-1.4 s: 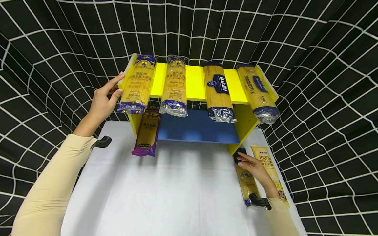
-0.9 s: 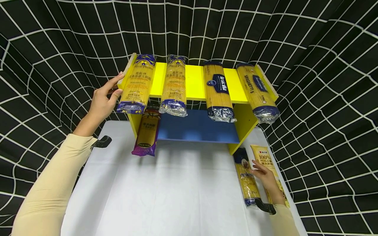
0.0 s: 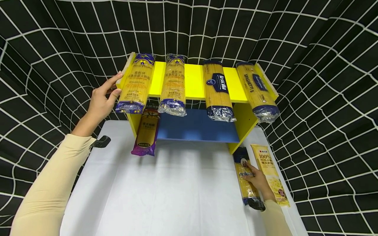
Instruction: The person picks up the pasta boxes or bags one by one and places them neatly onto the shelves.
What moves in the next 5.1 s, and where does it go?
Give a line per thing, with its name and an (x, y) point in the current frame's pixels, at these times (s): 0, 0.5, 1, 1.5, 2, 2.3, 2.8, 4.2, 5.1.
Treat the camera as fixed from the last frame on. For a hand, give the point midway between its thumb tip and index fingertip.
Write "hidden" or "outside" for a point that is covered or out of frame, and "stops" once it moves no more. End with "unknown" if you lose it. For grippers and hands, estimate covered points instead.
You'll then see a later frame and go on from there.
blue and yellow Ankara spaghetti bag: (245, 174) (244, 174) (245, 175) (247, 174) (250, 176) (252, 177) (255, 172) (280, 135) (222, 133)
right hand: (248, 169) (246, 168) (247, 168) (251, 168) (254, 170) (256, 172) (260, 167) (288, 136) (229, 135)

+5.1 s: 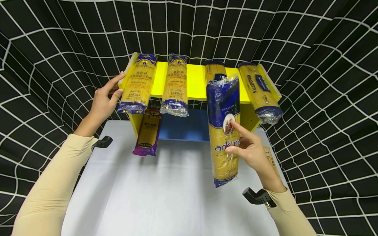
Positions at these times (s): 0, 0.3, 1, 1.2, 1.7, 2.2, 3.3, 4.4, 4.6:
blue and yellow Ankara spaghetti bag: (224, 134) (207, 144) (185, 161) (185, 165) (191, 163) (193, 154) (191, 142) (190, 138) (190, 138)
right hand: (232, 136) (215, 143) (191, 164) (189, 166) (193, 159) (196, 148) (197, 135) (198, 136) (200, 136)

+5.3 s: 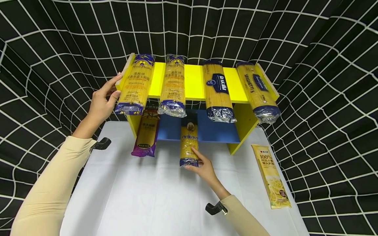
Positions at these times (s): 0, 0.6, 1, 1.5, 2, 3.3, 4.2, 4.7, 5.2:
right hand: (193, 157) (193, 156) (194, 153) (197, 154) (189, 166) (186, 160) (269, 159) (280, 173) (277, 175)

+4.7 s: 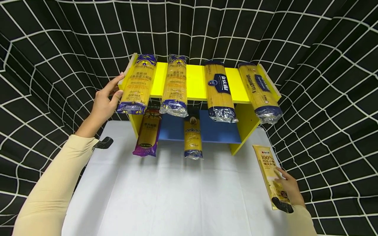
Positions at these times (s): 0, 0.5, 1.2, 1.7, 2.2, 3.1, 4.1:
pale yellow 100% durum pasta bag: (272, 176) (271, 175) (269, 175) (269, 176) (271, 175) (301, 129) (231, 146)
right hand: (281, 174) (278, 176) (275, 175) (275, 176) (277, 175) (302, 143) (247, 158)

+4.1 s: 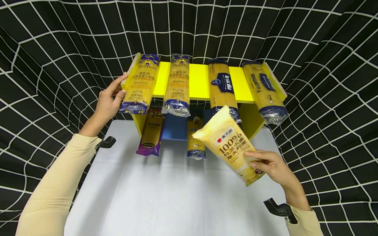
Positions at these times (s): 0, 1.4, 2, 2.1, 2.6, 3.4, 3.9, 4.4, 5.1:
pale yellow 100% durum pasta bag: (233, 147) (238, 147) (237, 148) (237, 147) (236, 142) (236, 142) (236, 142) (236, 141) (236, 138)
right hand: (250, 159) (246, 148) (246, 149) (245, 148) (245, 143) (245, 163) (245, 163) (253, 159) (235, 170)

